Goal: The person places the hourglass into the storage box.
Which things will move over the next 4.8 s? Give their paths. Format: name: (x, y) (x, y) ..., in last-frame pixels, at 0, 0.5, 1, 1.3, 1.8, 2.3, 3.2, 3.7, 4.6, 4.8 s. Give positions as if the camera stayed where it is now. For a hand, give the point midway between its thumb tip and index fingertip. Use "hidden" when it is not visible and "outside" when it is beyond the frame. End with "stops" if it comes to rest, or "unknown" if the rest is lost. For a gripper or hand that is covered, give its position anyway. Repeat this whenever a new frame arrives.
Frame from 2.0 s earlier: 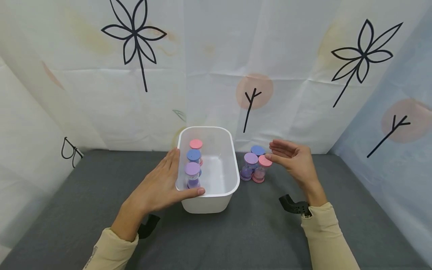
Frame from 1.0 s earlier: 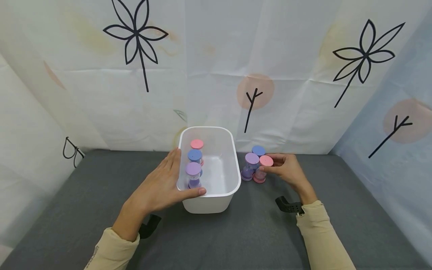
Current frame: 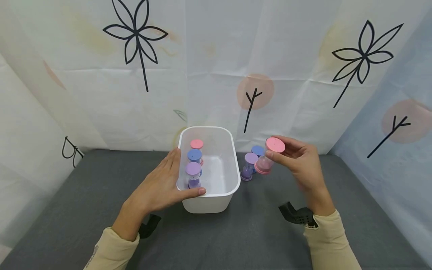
pink hourglass: (269, 156) (256, 157) (225, 159) (205, 171) (201, 182) (197, 187) stops
right hand: (269, 148) (257, 149) (222, 151) (197, 164) (189, 179) (189, 185) (191, 188) (191, 181) (221, 168) (235, 160)

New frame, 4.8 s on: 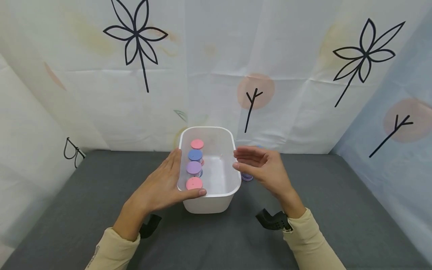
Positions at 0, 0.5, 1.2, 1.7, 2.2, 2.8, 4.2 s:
blue hourglass: (257, 158) (257, 158) (257, 158) (257, 158) (265, 157) (275, 143) (219, 173)
right hand: (235, 160) (265, 148) (262, 151) (257, 152) (266, 148) (280, 134) (216, 166)

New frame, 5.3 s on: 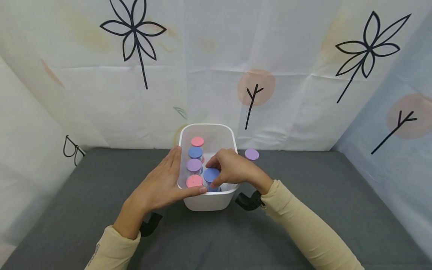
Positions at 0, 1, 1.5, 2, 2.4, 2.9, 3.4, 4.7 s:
purple hourglass: (250, 160) (250, 160) (250, 160) (250, 160) (250, 160) (249, 163) (249, 163) (228, 137)
right hand: (206, 180) (207, 173) (224, 162) (249, 144) (255, 145) (249, 157) (247, 159) (225, 129)

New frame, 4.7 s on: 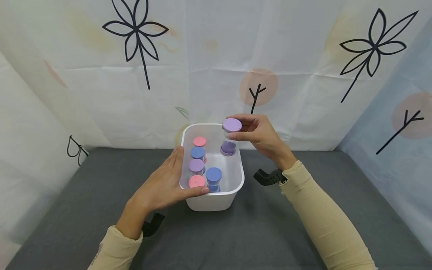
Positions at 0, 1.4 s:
purple hourglass: (230, 137) (214, 160)
right hand: (228, 129) (209, 156)

